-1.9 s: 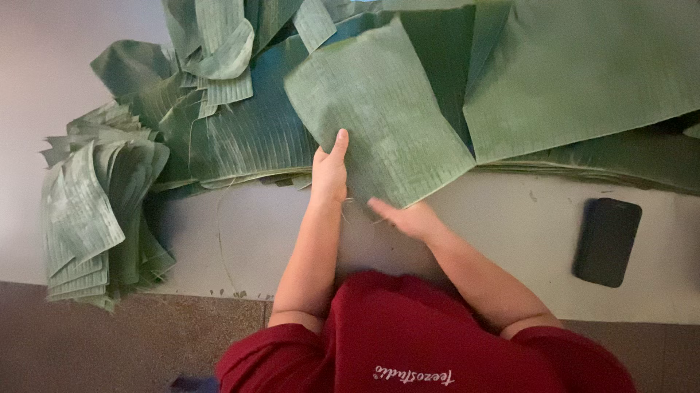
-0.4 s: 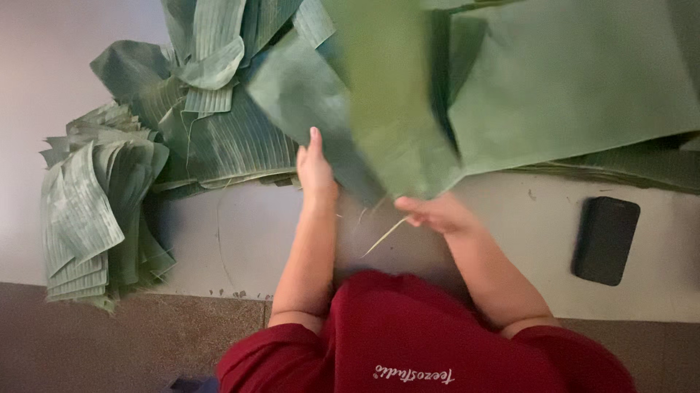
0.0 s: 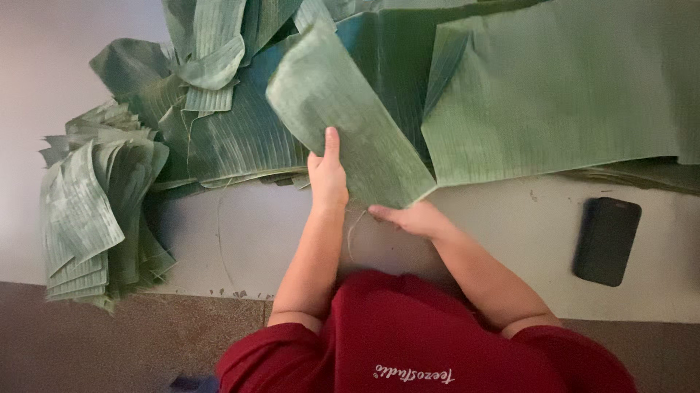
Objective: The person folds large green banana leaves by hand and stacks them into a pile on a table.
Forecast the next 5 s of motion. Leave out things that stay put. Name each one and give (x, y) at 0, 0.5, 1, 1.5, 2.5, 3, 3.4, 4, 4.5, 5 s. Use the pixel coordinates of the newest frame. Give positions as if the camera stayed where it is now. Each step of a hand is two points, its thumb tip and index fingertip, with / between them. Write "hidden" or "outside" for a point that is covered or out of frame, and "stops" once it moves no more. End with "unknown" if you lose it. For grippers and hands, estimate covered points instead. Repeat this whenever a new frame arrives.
bunch of torn banana leaf pieces: (348, 120) (312, 125) (353, 138) (345, 103) (375, 145) (374, 174) (373, 187) (375, 145) (311, 130) (356, 148)
long pale green banana leaf: (558, 93) (570, 87) (557, 103) (539, 109) (530, 76) (513, 85) (520, 87) (543, 92) (562, 91) (529, 98)
left hand: (328, 131)/(331, 133) (275, 137)/(288, 133) (334, 132)/(334, 128) (373, 143)/(366, 122) (364, 62)/(365, 66) (350, 101)/(351, 96) (358, 123)/(365, 122) (349, 121)/(352, 113) (285, 131)/(291, 118) (359, 133)/(364, 129)
right hand: (374, 210)/(382, 205) (463, 145)/(439, 162) (425, 203)/(405, 211) (366, 213)/(366, 227) (421, 112)/(422, 112) (416, 135)/(415, 136) (425, 173)/(416, 171) (452, 170)/(443, 180) (509, 176)/(493, 188) (400, 207)/(402, 195)

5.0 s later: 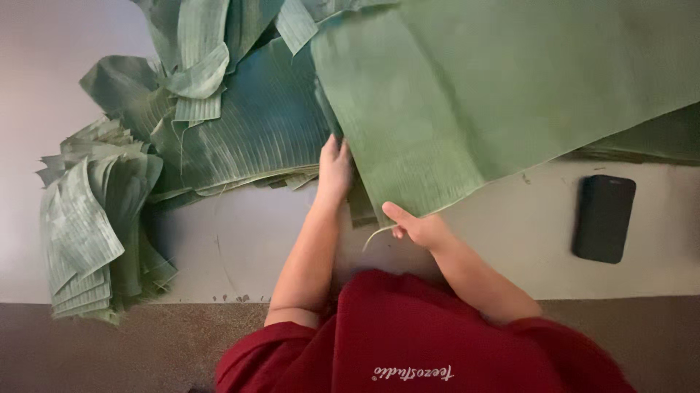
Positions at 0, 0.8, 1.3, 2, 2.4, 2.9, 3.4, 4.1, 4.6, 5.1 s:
bunch of torn banana leaf pieces: (345, 147) (351, 157) (358, 152) (287, 133) (339, 128) (345, 143) (357, 148) (281, 126) (334, 142) (352, 148)
long pale green banana leaf: (514, 87) (506, 101) (502, 96) (554, 83) (545, 87) (509, 97) (507, 97) (564, 71) (510, 86) (504, 93)
left hand: (347, 133)/(352, 128) (353, 135)/(356, 126) (339, 129)/(344, 123) (258, 136)/(268, 122) (317, 127)/(314, 132) (353, 137)/(353, 126) (335, 128)/(340, 124) (244, 139)/(254, 119) (330, 130)/(341, 128) (359, 138)/(363, 129)
right hand: (392, 204)/(393, 192) (373, 210)/(380, 221) (420, 179)/(412, 181) (471, 198)/(463, 197) (429, 221)/(422, 213) (374, 216)/(380, 225) (414, 184)/(407, 185) (501, 198)/(488, 201) (395, 214)/(389, 225) (370, 219)/(369, 227)

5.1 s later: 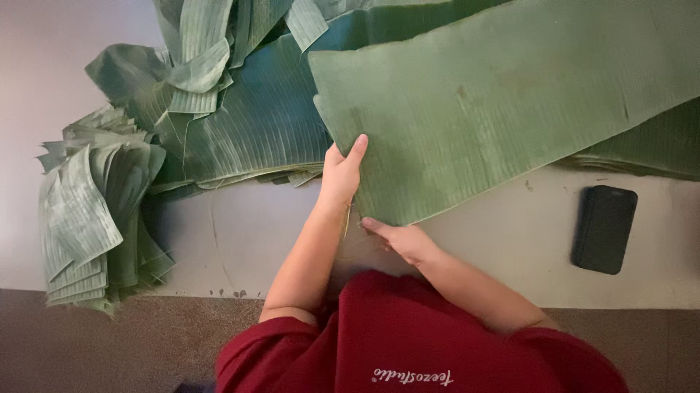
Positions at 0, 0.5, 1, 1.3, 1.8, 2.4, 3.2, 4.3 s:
bunch of torn banana leaf pieces: (355, 147) (358, 147) (311, 121) (295, 114) (353, 142) (362, 148) (322, 129) (363, 146)
long pale green banana leaf: (509, 98) (502, 94) (549, 77) (555, 69) (502, 99) (494, 87) (516, 90) (513, 84)
left hand: (363, 138)/(367, 129) (342, 130)/(349, 126) (273, 131)/(283, 131) (272, 118)/(275, 128) (331, 130)/(352, 123) (343, 133)/(350, 129) (303, 127)/(296, 137) (335, 129)/(342, 127)
right hand: (371, 219)/(370, 227) (421, 187)/(412, 185) (486, 200)/(473, 205) (479, 208)/(470, 211) (370, 221)/(378, 230) (423, 191)/(409, 189) (434, 215)/(425, 212) (435, 189)/(421, 198)

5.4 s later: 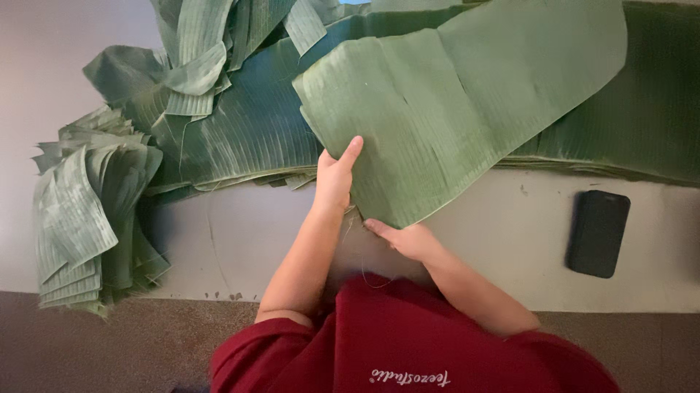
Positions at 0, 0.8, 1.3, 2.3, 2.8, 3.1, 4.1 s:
bunch of torn banana leaf pieces: (355, 142) (284, 118) (348, 134) (387, 151) (315, 108) (359, 122) (362, 132)
long pale green banana leaf: (470, 104) (527, 78) (436, 93) (427, 93) (595, 96) (458, 86) (406, 83)
left hand: (355, 140)/(356, 131) (252, 125)/(265, 108) (327, 105)/(352, 108) (354, 116)/(364, 116) (286, 113)/(304, 99) (333, 116)/(343, 116) (330, 120)/(335, 116)
right hand: (370, 223)/(376, 213) (565, 177)/(532, 184) (372, 170)/(373, 161) (474, 134)/(461, 116) (643, 156)/(654, 153) (452, 150)/(443, 138) (444, 166)/(435, 175)

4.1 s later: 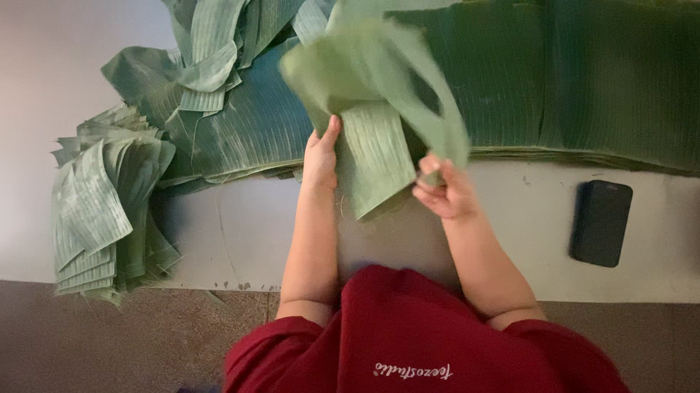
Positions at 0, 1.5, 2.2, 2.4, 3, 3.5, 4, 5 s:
bunch of torn banana leaf pieces: (366, 131) (385, 117) (441, 122) (530, 111) (451, 125) (405, 151) (387, 152) (391, 151)
narrow banana leaf strip: hidden hidden (352, 100) (283, 91) (238, 43) stops
left hand: (335, 120)/(340, 116) (361, 132)/(354, 117) (339, 123)/(352, 129) (289, 114)/(304, 115) (330, 63)/(348, 88) (386, 163)/(383, 144) (357, 162)/(363, 151) (366, 156)/(368, 147)
right hand: (449, 164)/(440, 173) (456, 213)/(432, 227) (472, 134)/(481, 122) (565, 125)/(551, 108) (471, 142)/(469, 130) (432, 154)/(437, 125) (426, 151)/(430, 152) (424, 162)/(434, 164)

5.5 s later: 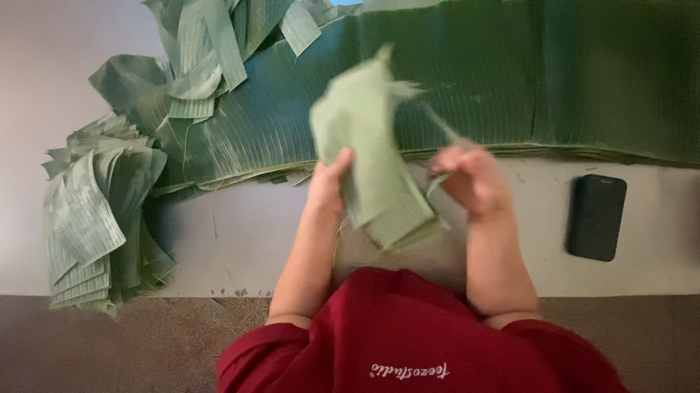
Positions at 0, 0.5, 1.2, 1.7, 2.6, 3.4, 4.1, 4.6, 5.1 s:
bunch of torn banana leaf pieces: (370, 153) (339, 151) (348, 129) (389, 131) (68, 190) (78, 216) stops
long dark green banana leaf: (459, 76) (459, 76) (459, 76) (459, 76) (459, 76) (405, 81) (510, 102) (503, 97) (511, 93)
thin banana leaf scrap: (443, 131) (614, 145) hidden hidden hidden hidden hidden hidden hidden
left hand: (348, 149)/(349, 136) (315, 140)/(322, 128) (330, 135)/(325, 123) (371, 141)/(369, 127) (63, 226)/(50, 223) (273, 172)/(300, 181) (371, 154)/(370, 135) (339, 136)/(344, 129) (361, 150)/(362, 143)
right hand: (469, 156)/(462, 164) outside/(686, 148) (403, 126)/(399, 129) (458, 168)/(452, 149) (311, 144)/(313, 126) (353, 133)/(347, 128) (449, 173)/(407, 180) (405, 163)/(402, 167) (422, 180)/(416, 167)

